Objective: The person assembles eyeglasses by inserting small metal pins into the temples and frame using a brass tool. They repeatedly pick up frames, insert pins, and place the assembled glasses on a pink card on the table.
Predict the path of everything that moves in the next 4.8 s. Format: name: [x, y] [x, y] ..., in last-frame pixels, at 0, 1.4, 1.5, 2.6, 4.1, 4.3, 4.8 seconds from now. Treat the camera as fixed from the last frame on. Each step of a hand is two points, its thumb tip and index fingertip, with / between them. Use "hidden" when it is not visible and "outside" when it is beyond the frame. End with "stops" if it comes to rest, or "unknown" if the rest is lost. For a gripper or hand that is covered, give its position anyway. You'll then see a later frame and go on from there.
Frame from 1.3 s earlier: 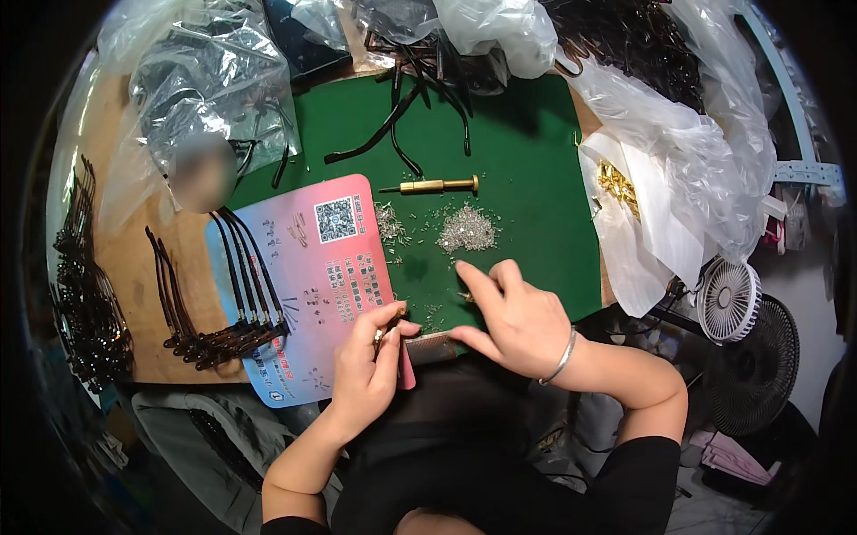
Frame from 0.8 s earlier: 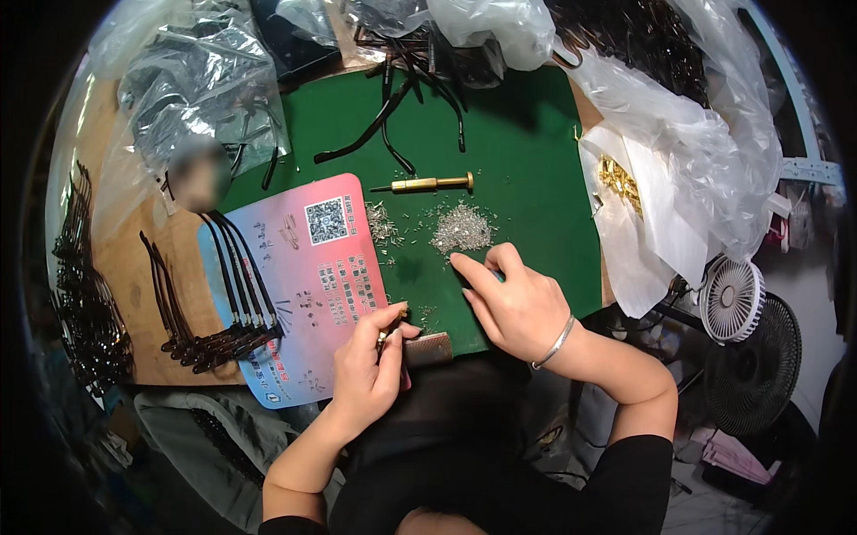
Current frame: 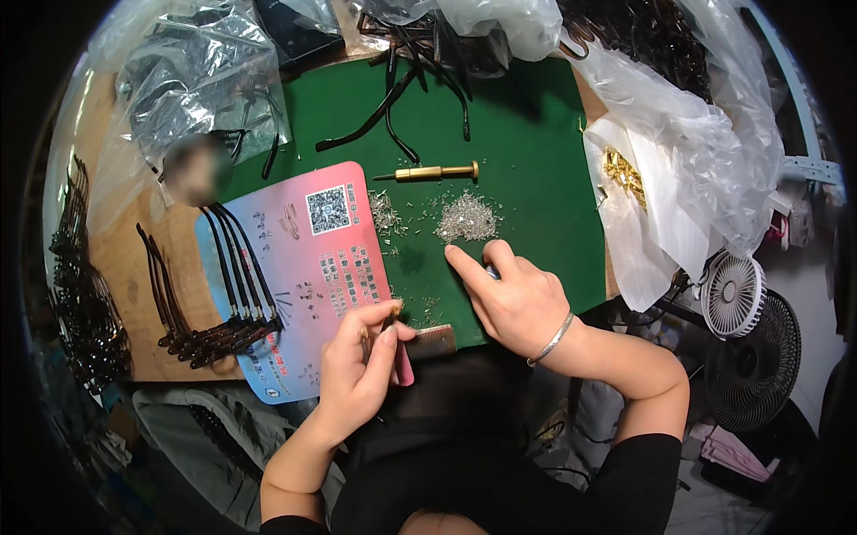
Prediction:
green electric screwdriver with brass tip: [491, 273] [423, 317] [423, 317] [562, 17] [469, 307] [477, 313] [455, 310]
pair of dark temples with metal hinges: [380, 330] [387, 315] [387, 316] [364, 366] [333, 323] [342, 335] [348, 348]
left hand: [388, 330]/[396, 308] [390, 318]/[391, 289] [390, 318]/[391, 289] [357, 368]/[368, 296] [362, 298]/[361, 289] [361, 304]/[366, 293] [369, 314]/[376, 301]
right hand: [480, 288]/[459, 253] [415, 327]/[402, 317] [415, 328]/[403, 317] [543, 19]/[545, 32] [449, 342]/[430, 294] [473, 330]/[460, 291] [455, 324]/[429, 296]

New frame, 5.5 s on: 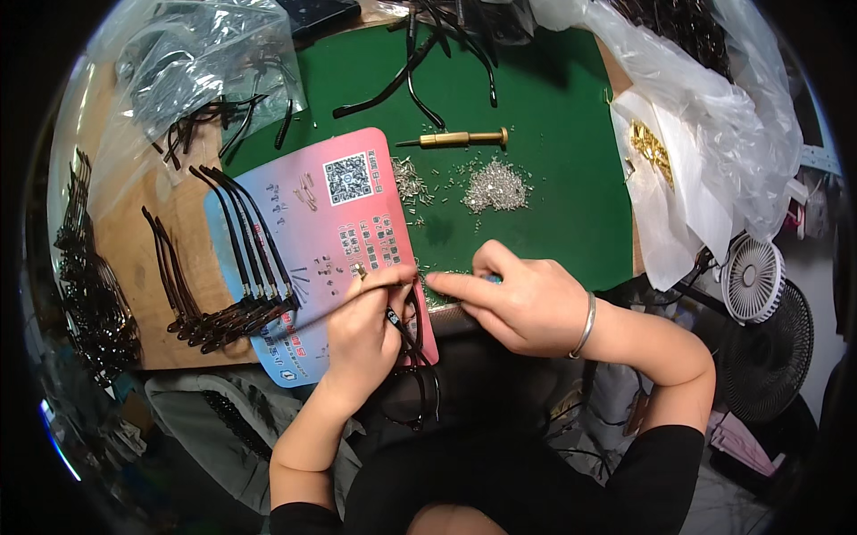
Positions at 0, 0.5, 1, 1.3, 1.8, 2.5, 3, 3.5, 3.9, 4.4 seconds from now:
green electric screwdriver with brass tip: [493, 280] [472, 288] [461, 278] [456, 276] [494, 281] [502, 280] [484, 285] [489, 309] [472, 319] [457, 311]
dark brown eyeglass frame: [419, 358] [419, 354] [420, 355] [421, 354] [402, 280] [404, 279] [380, 266] [388, 262] stops
pair of dark temples with metal hinges: [355, 302] [345, 305] [340, 287] [336, 278] [309, 233] [307, 237] [269, 226] [272, 207] [277, 206] [279, 194]
left hand: [398, 288]/[408, 270] [383, 291]/[403, 273] [380, 300]/[402, 271] [389, 288]/[402, 270] [348, 247]/[332, 202] [419, 353]/[420, 342] [413, 347]/[412, 340] [417, 342]/[411, 339] [411, 335]/[410, 332] [418, 333]/[408, 331]
right hand: [476, 307]/[443, 277] [458, 316]/[424, 292] [459, 297]/[431, 271] [458, 294]/[428, 269] [475, 318]/[454, 266] [493, 300]/[466, 273] [489, 296]/[449, 272] [482, 333]/[449, 321] [470, 340]/[428, 329] [461, 331]/[439, 316]

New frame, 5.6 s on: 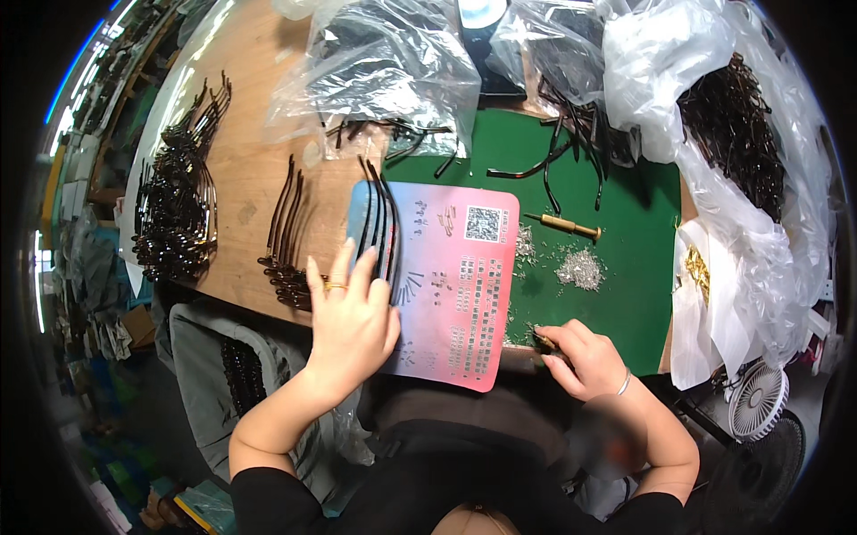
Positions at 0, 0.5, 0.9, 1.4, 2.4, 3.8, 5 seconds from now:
green electric screwdriver with brass tip: [553, 349] [556, 340] [561, 338] [563, 345] [693, 277] [564, 349] hidden
stack of glasses with black temples: [375, 261] [302, 229] [206, 204] hidden hidden hidden hidden
stack of glasses with brown temples: [285, 251] [281, 246] [187, 207] hidden hidden hidden hidden
dark temple with metal hinge: hidden hidden hidden hidden [506, 309] [521, 372] [498, 324]
left hand: [390, 313]/[377, 288] [261, 268]/[264, 248] [198, 225]/[196, 208] [378, 128]/[384, 119] [501, 326]/[516, 296] [512, 375]/[533, 352] [503, 333]/[512, 316]
right hand: [549, 361]/[545, 334] [552, 352]/[548, 330] [552, 346]/[550, 327] [552, 351]/[550, 329] [665, 279]/[662, 283] [545, 361]/[560, 331] [557, 347]/[552, 314]

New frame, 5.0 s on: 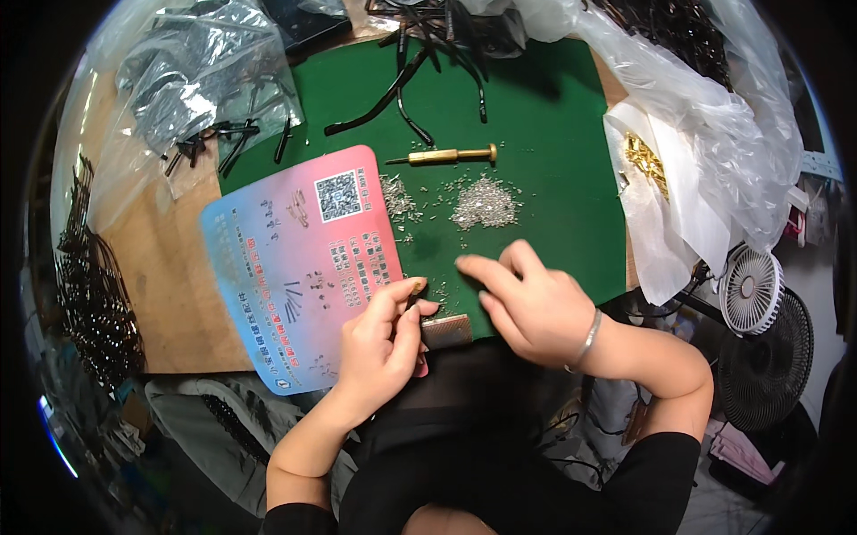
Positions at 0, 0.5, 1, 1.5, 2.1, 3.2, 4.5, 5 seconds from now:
green electric screwdriver with brass tip: hidden [447, 317] [446, 308] [470, 310] [511, 290] [529, 321] [514, 264] [508, 262]
dark temple with metal hinge: [408, 301] [414, 297] [415, 296] [419, 295] hidden [445, 351] [409, 307] [395, 308]
dark temple with metal hinge: [383, 102] [383, 102] [383, 102] [383, 102] [413, 75] [472, 339] [422, 295] [411, 296]
left hand: [417, 310]/[422, 284] [417, 305]/[416, 278] [412, 302]/[415, 274] [415, 299]/[419, 271] [400, 84]/[390, 58] [466, 348]/[480, 327] [414, 305]/[423, 277] [403, 313]/[412, 289]
right hand: [489, 305]/[468, 268] [462, 332]/[434, 302] [445, 317]/[424, 306] [458, 332]/[434, 295] [500, 303]/[491, 267] [486, 318]/[487, 303] [501, 281]/[481, 242] [502, 279]/[476, 241]

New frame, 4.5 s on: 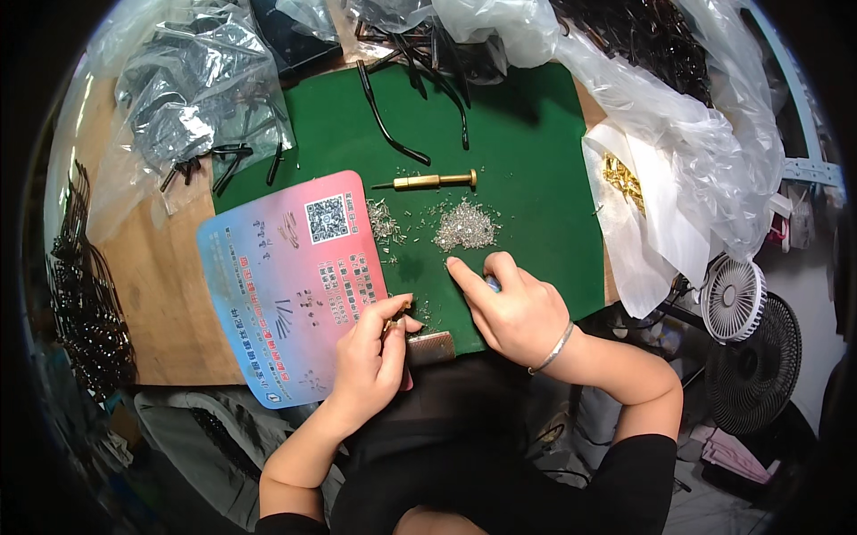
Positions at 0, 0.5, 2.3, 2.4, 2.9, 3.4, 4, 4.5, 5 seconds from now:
small brass screwdriver: [428, 181] [428, 181] [428, 181] [428, 181] [428, 181] [428, 181] [428, 181] [446, 219] [400, 343]
green electric screwdriver with brass tip: [491, 282] [486, 280] [444, 330] [466, 324] [468, 318] [467, 314] hidden hidden [520, 287]
dark temple with metal hinge: [392, 324] [379, 325] [384, 319] [382, 319] [394, 345] [396, 343] [368, 327] [371, 328] [364, 347]
dark temple with metal hinge: [404, 313] [394, 314] [397, 308] [389, 313] [425, 342] [427, 338] [404, 324] [385, 313] [376, 331]
left hand: [396, 322]/[405, 296] [387, 330]/[395, 307] [391, 325]/[389, 292] [394, 327]/[396, 301] [420, 346]/[429, 346] [423, 341]/[429, 338] [385, 330]/[387, 298] [387, 330]/[388, 300] [377, 337]/[372, 313]
right hand: [479, 299]/[459, 262] [481, 296]/[455, 261] [442, 335]/[429, 303] [453, 330]/[444, 296] [434, 341]/[438, 328] [434, 335]/[440, 324] [474, 256]/[471, 227] [463, 244]/[453, 226] [414, 350]/[387, 328]

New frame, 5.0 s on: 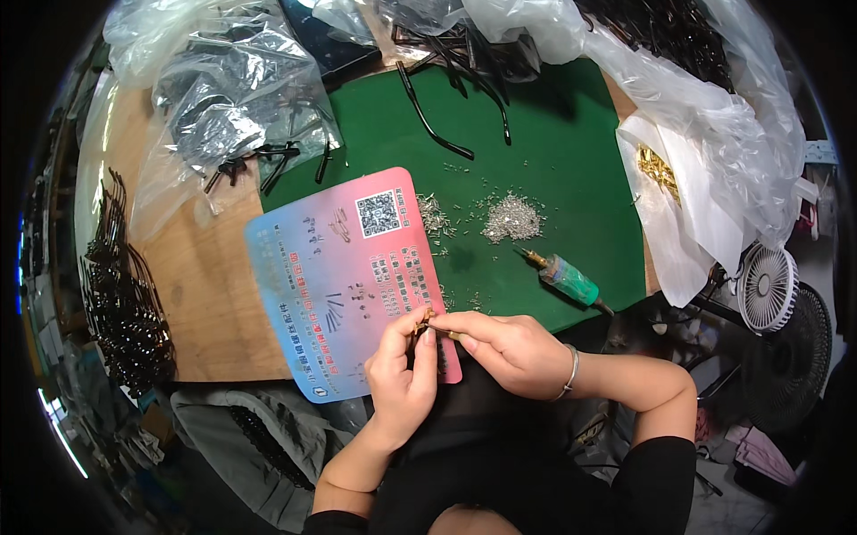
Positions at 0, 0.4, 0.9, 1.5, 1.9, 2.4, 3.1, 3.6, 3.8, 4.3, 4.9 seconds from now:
small brass screwdriver: [451, 334] [454, 327] [465, 353] [492, 368] [493, 369] [592, 214] [604, 214] stops
green electric screwdriver with brass tip: [565, 278] [565, 278] [565, 278] [565, 278] [565, 278] [565, 278] [513, 361] [509, 335] [503, 326] [526, 322] [517, 304]
dark temple with metal hinge: [415, 340] [424, 331] [436, 363] [451, 376] [444, 373] [434, 373] [353, 357] [445, 379] [450, 377] [435, 341] [432, 341]
dark temple with metal hinge: [426, 325] [434, 319] [449, 340] [460, 356] [457, 355] [460, 362] [374, 334] [476, 370] [473, 366] [449, 323] [444, 323]
left hand: [427, 330]/[423, 306] [425, 327]/[426, 297] [435, 349]/[434, 323] [447, 360]/[449, 336] [452, 362]/[451, 339] [456, 369]/[466, 356] [381, 347]/[387, 326] [469, 373]/[483, 359] [475, 375]/[489, 356] [442, 340]/[447, 313] [438, 338]/[443, 312]
right hand: [465, 342]/[438, 321] [456, 323]/[438, 327] [467, 351]/[465, 349] [487, 364]/[488, 360] [484, 375]/[491, 360] [595, 235]/[599, 225] [511, 373]/[494, 343] [477, 360]/[479, 344] [472, 361]/[478, 341] [520, 334]/[504, 298] [507, 322]/[486, 292]

